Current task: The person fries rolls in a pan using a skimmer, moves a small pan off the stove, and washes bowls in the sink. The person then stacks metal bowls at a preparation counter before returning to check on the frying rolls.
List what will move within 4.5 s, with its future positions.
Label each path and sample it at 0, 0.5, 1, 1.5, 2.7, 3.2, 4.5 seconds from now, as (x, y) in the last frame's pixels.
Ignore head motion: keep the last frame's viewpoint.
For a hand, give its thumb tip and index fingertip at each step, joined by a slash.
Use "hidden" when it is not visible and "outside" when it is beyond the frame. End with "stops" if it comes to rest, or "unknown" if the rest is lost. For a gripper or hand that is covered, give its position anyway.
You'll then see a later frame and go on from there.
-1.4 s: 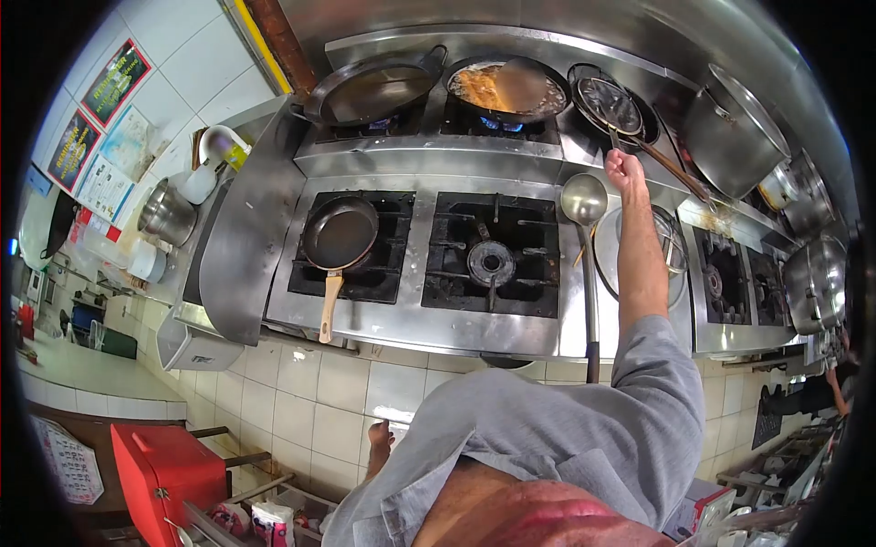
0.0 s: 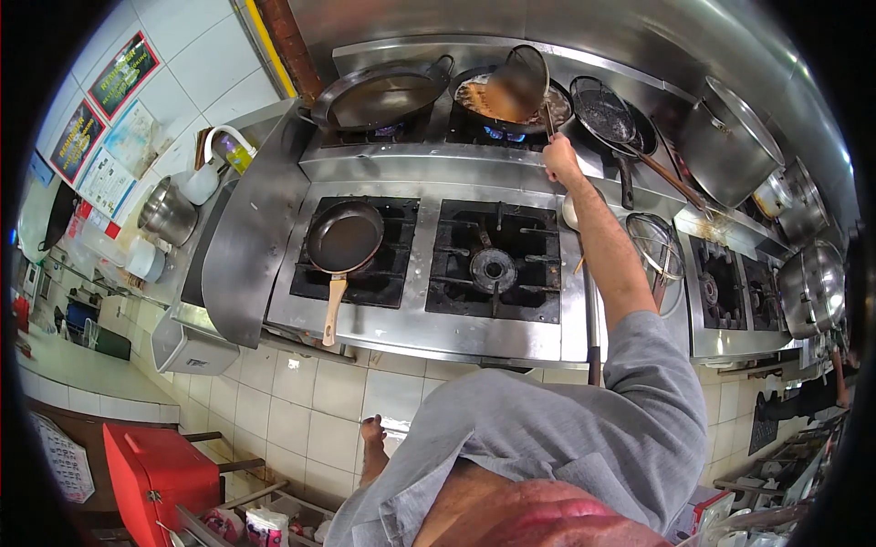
round metal mesh skimmer: (524, 79) (532, 82) (528, 97) (506, 96) (517, 43) (543, 66) (555, 96)
bunch of golden fried rolls: (480, 97) (480, 97) (496, 100) (491, 94) (505, 40) (527, 60) (539, 90)
left hand: (379, 415)/(377, 417) (381, 422)/(376, 423) (378, 427)/(373, 428) (383, 427)/(377, 428) (422, 386)/(416, 382) (468, 390)/(457, 384) (515, 358)/(509, 351)
right hand: (550, 149)/(549, 142) (561, 139)/(556, 136) (576, 144)/(582, 145) (560, 139)/(574, 145) (549, 101)/(560, 106) (570, 117)/(580, 121) (582, 143)/(585, 145)

